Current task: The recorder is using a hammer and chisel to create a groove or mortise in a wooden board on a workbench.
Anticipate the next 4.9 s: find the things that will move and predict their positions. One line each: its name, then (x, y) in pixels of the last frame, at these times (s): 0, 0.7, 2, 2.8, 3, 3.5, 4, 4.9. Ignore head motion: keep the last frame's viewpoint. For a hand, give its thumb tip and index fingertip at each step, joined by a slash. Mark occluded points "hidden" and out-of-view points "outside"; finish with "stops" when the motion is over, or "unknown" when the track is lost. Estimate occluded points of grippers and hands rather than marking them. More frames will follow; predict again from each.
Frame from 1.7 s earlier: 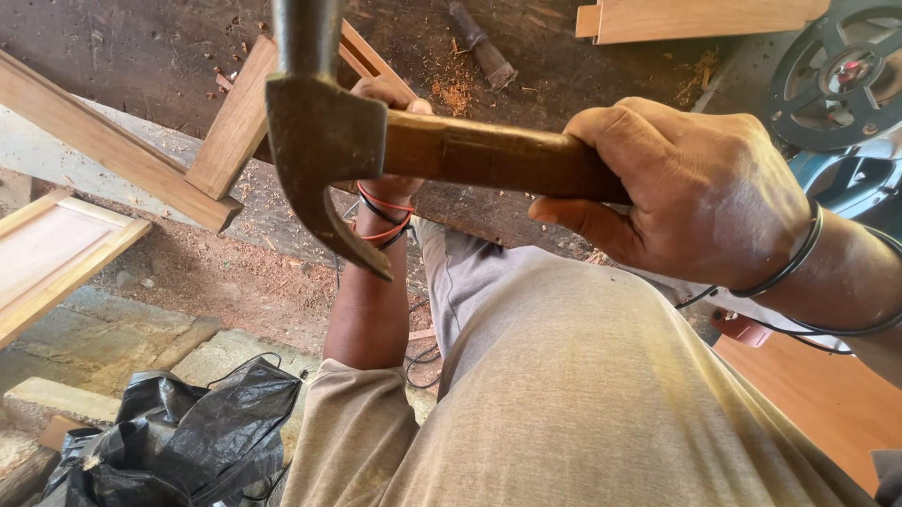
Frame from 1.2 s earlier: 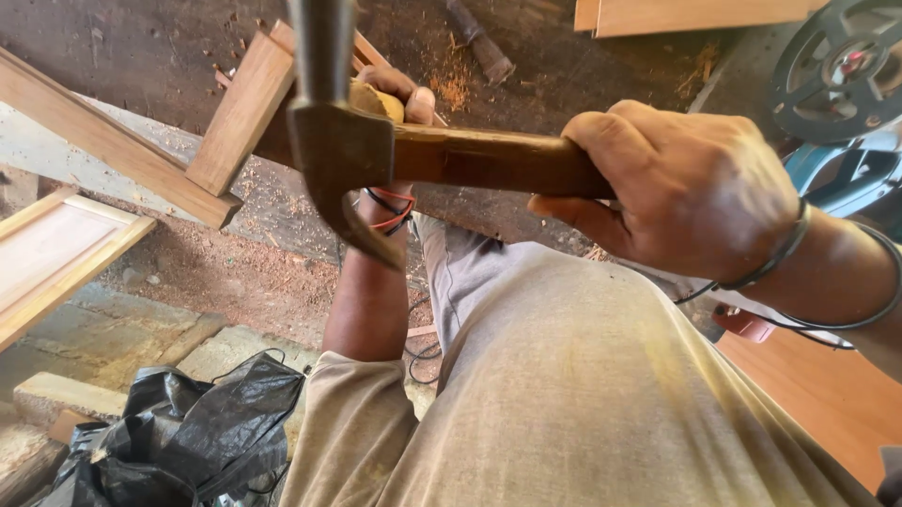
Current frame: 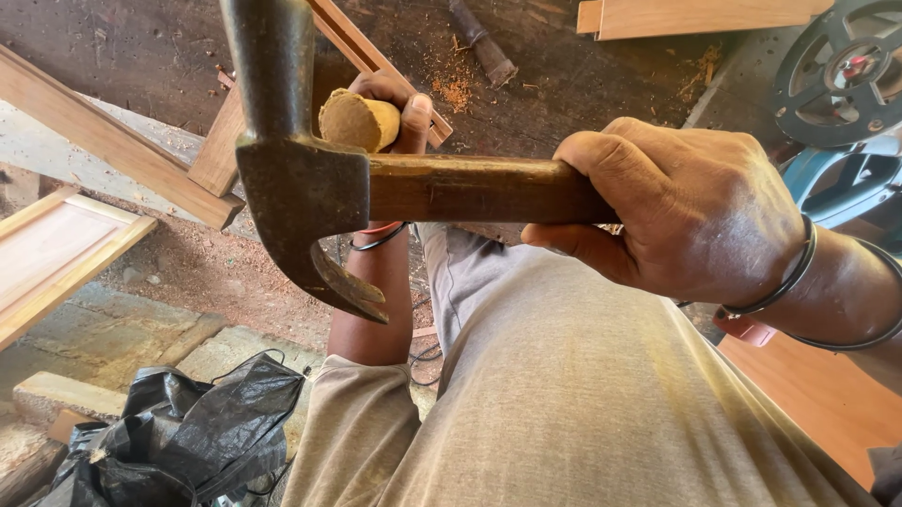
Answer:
claw hammer with wooden handle: (437, 189) (454, 199) (564, 193) (574, 199) (567, 194) (534, 169) stops
wide chisel with light wooden handle: (364, 123) (370, 123) (390, 130) (376, 120) (368, 124) (372, 125) (409, 151) (435, 173)
long grooved wooden rail: (350, 39) (350, 39) (350, 39) (350, 39) (350, 39) outside outside outside
left hand: (425, 96)/(411, 110) (428, 93)/(415, 113) (442, 158)/(430, 144) (434, 98)/(419, 114) (428, 103)/(414, 122) (431, 112)/(414, 120) (454, 138)/(433, 141) (468, 160)/(448, 151)
right hand: (533, 239)/(570, 162) (534, 233)/(582, 157) (551, 242)/(577, 257) (561, 242)/(590, 241) (564, 242)/(596, 238) (436, 144)/(470, 114) (442, 137)/(455, 123) (283, 31)/outside

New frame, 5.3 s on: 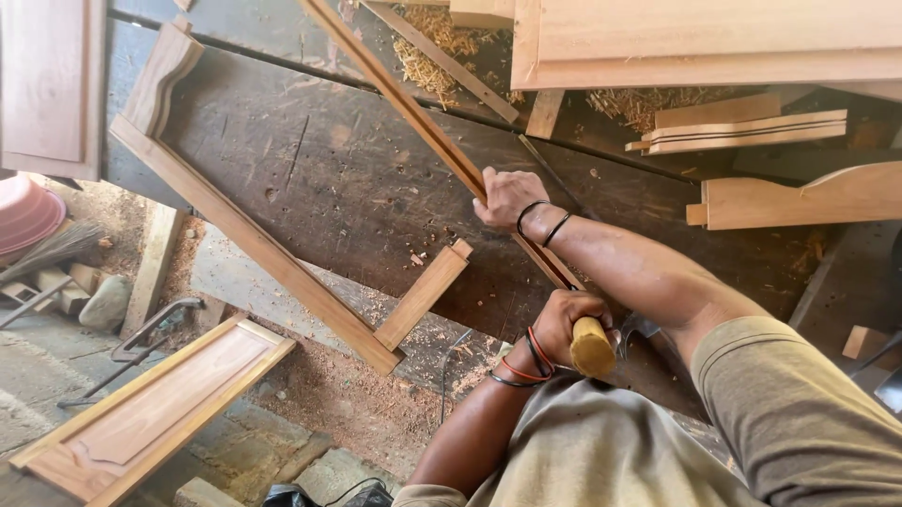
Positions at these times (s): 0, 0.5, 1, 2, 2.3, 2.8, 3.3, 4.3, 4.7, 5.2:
claw hammer with wooden handle: (662, 349) (662, 349) (662, 349) (675, 351) (679, 360) (725, 397) (730, 372) (725, 352) (719, 341) (668, 334)
wide chisel with light wooden handle: (589, 341) (569, 312) (572, 292) (576, 273) (622, 236) (585, 221) (577, 221) (560, 235) (561, 249) (564, 255)
long grooved wooden rail: (430, 130) (448, 130) (476, 101) stops
left hand: (614, 346)/(602, 331) (608, 305)/(591, 306) (618, 290)/(607, 294) (620, 286)/(602, 258) (624, 279)/(632, 229) (620, 266)/(609, 251) (609, 257)/(601, 246) (604, 272)/(584, 253) (603, 279)/(585, 264) (594, 289)/(583, 276)
right hand: (476, 202)/(496, 187) (495, 222)/(522, 198) (615, 315)/(636, 289) (674, 398)/(695, 366) (679, 392)/(702, 382) (691, 419)/(698, 420) (693, 410)/(714, 399) (692, 389)/(704, 378) (685, 406)/(726, 379) (662, 412)/(720, 367)

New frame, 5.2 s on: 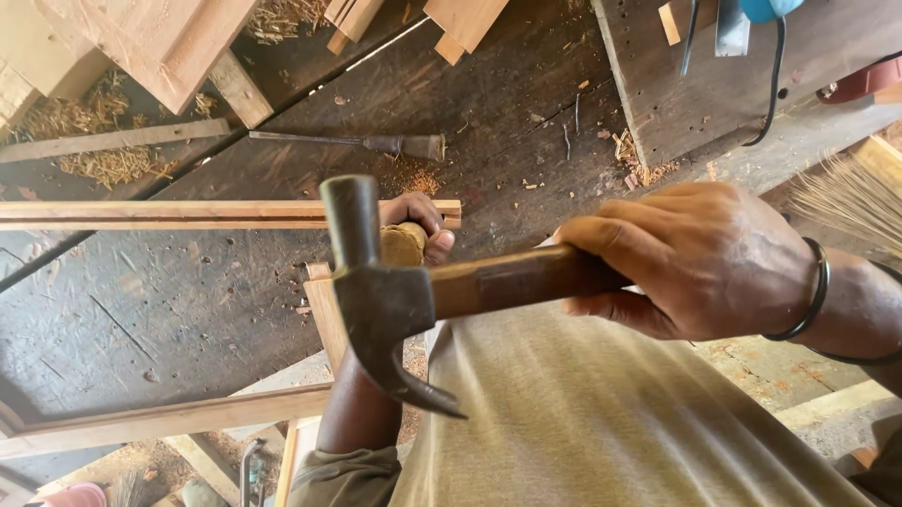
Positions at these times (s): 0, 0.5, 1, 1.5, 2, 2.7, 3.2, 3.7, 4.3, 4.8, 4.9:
claw hammer with wooden handle: (493, 283) (482, 280) (479, 274) (486, 268) (493, 268) (498, 241) (512, 239) (539, 191) (518, 196) (549, 181) (558, 181)
wide chisel with light wooden handle: (404, 241) (388, 250) (395, 244) (405, 242) (416, 243) (372, 277) (370, 267) (201, 449) (344, 430) (259, 388) (326, 327)
partly assembled wooden door frame: (148, 422) (148, 422) (148, 422) (148, 422) (148, 422) (148, 422) (148, 422) (148, 422) (156, 421) (134, 437) (134, 437)
left hand: (456, 233)/(435, 238) (443, 247)/(418, 251) (448, 239)/(429, 241) (454, 239)/(432, 242) (462, 241)/(443, 240) (447, 241)/(436, 233) (440, 262)/(424, 228) (233, 433)/(228, 460) (339, 396)/(342, 391) (314, 352)/(300, 351) (389, 291)/(369, 294)
right hand: (571, 314)/(571, 234) (567, 312)/(564, 223) (562, 308)/(560, 223) (557, 299)/(557, 228) (556, 291)/(562, 238) (550, 276)/(554, 220) (565, 280)/(567, 210) (575, 241)/(579, 196) (558, 244)/(555, 190) (582, 237)/(586, 183) (585, 240)/(594, 185)

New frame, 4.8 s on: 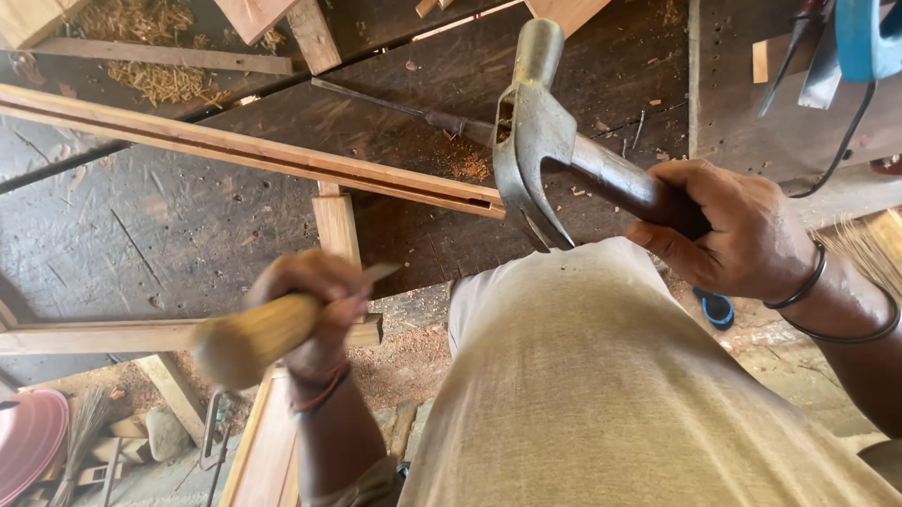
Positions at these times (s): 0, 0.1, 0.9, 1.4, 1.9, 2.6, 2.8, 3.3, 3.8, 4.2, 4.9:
claw hammer with wooden handle: (613, 176) (623, 178) (607, 213) (563, 251) (550, 257) (551, 271) (545, 254) (549, 267) (553, 296) (554, 271) (603, 215)
wide chisel with light wooden handle: (289, 321) (365, 275) (449, 215) (475, 202) (462, 210) (458, 227) (462, 218) (462, 228) (459, 240) (462, 230) (431, 240)
left hand: (348, 297)/(334, 294) (435, 253)/(414, 251) (498, 228)/(485, 204) (494, 216)/(490, 202) (505, 215)/(482, 211) (507, 227)/(482, 225) (493, 227)/(475, 221) (504, 233)/(489, 229) (503, 227)/(487, 224) (502, 230)/(482, 224) (472, 226)/(461, 221)
right hand: (634, 239)/(651, 186) (638, 242)/(660, 189) (636, 271)/(654, 213) (618, 302)/(633, 231) (612, 302)/(630, 230) (609, 307)/(625, 236) (605, 295)/(623, 231) (612, 299)/(627, 238) (612, 319)/(619, 253) (606, 298)/(617, 238) (631, 269)/(652, 209)

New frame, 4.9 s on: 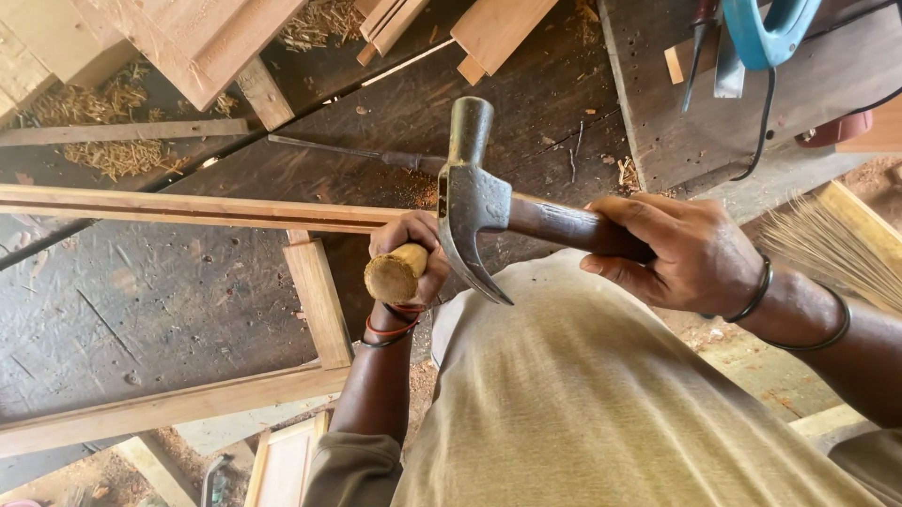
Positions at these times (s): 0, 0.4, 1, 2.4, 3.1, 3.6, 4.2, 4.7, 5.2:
claw hammer with wooden handle: (552, 223) (546, 230) (521, 275) (517, 250) (500, 269) (503, 263) (507, 269) (515, 282) (534, 241)
wide chisel with light wooden handle: (402, 268) (411, 274) (435, 247) (377, 256) (415, 241) (425, 237) (426, 243) (435, 255) (441, 273)
left hand: (439, 249)/(428, 246) (462, 258)/(449, 238) (467, 248)/(450, 248) (418, 252)/(429, 240) (461, 240)/(435, 241) (454, 236)/(439, 238) (456, 248)/(439, 249) (468, 248)/(451, 249) (460, 234)/(469, 226)
right hand: (586, 268)/(594, 211) (582, 274)/(589, 215) (579, 306)/(575, 239) (580, 291)/(582, 219) (570, 305)/(564, 232) (569, 301)/(567, 229) (571, 296)/(573, 233) (563, 302)/(562, 243) (577, 276)/(584, 224)

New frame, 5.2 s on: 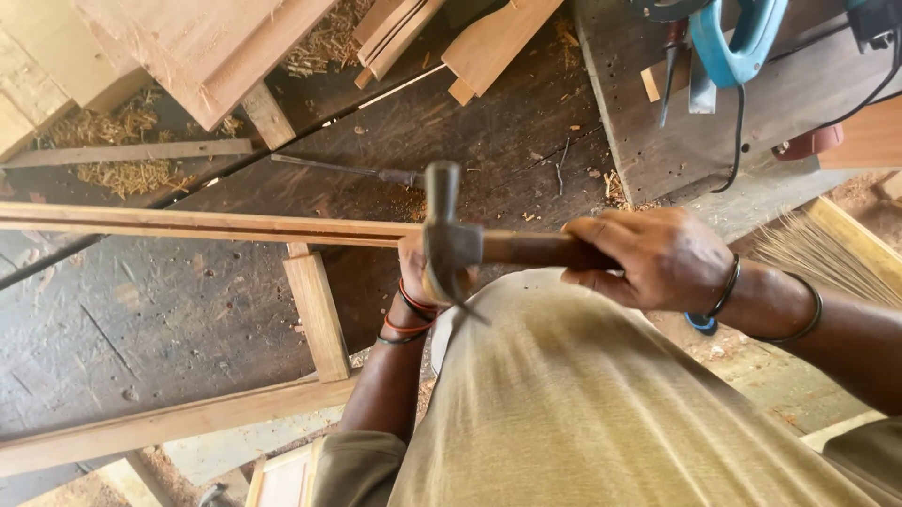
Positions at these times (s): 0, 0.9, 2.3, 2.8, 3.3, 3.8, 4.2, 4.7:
claw hammer with wooden handle: (528, 249) (611, 217) (615, 210) (612, 208) (610, 161) (580, 176) (574, 235) (555, 248)
wide chisel with light wooden handle: (440, 282) (461, 121) (428, 104) stops
narrow chisel with dark handle: (382, 173) (382, 173) (332, 178) (356, 222) (387, 287) (437, 283) (443, 266) (452, 244)
left hand: (458, 243)/(466, 236) (466, 132)/(494, 108) (335, 164)/(301, 144) (324, 202)/(329, 200) (415, 243)/(385, 250) (476, 249)/(460, 253) (430, 232)/(461, 243) (473, 256)/(480, 238)
right hand: (570, 282)/(576, 233) (632, 242)/(640, 219) (632, 235)/(639, 214) (630, 227)/(634, 217) (637, 198)/(628, 164) (642, 217)/(625, 152) (650, 260)/(632, 184) (630, 266)/(610, 196)

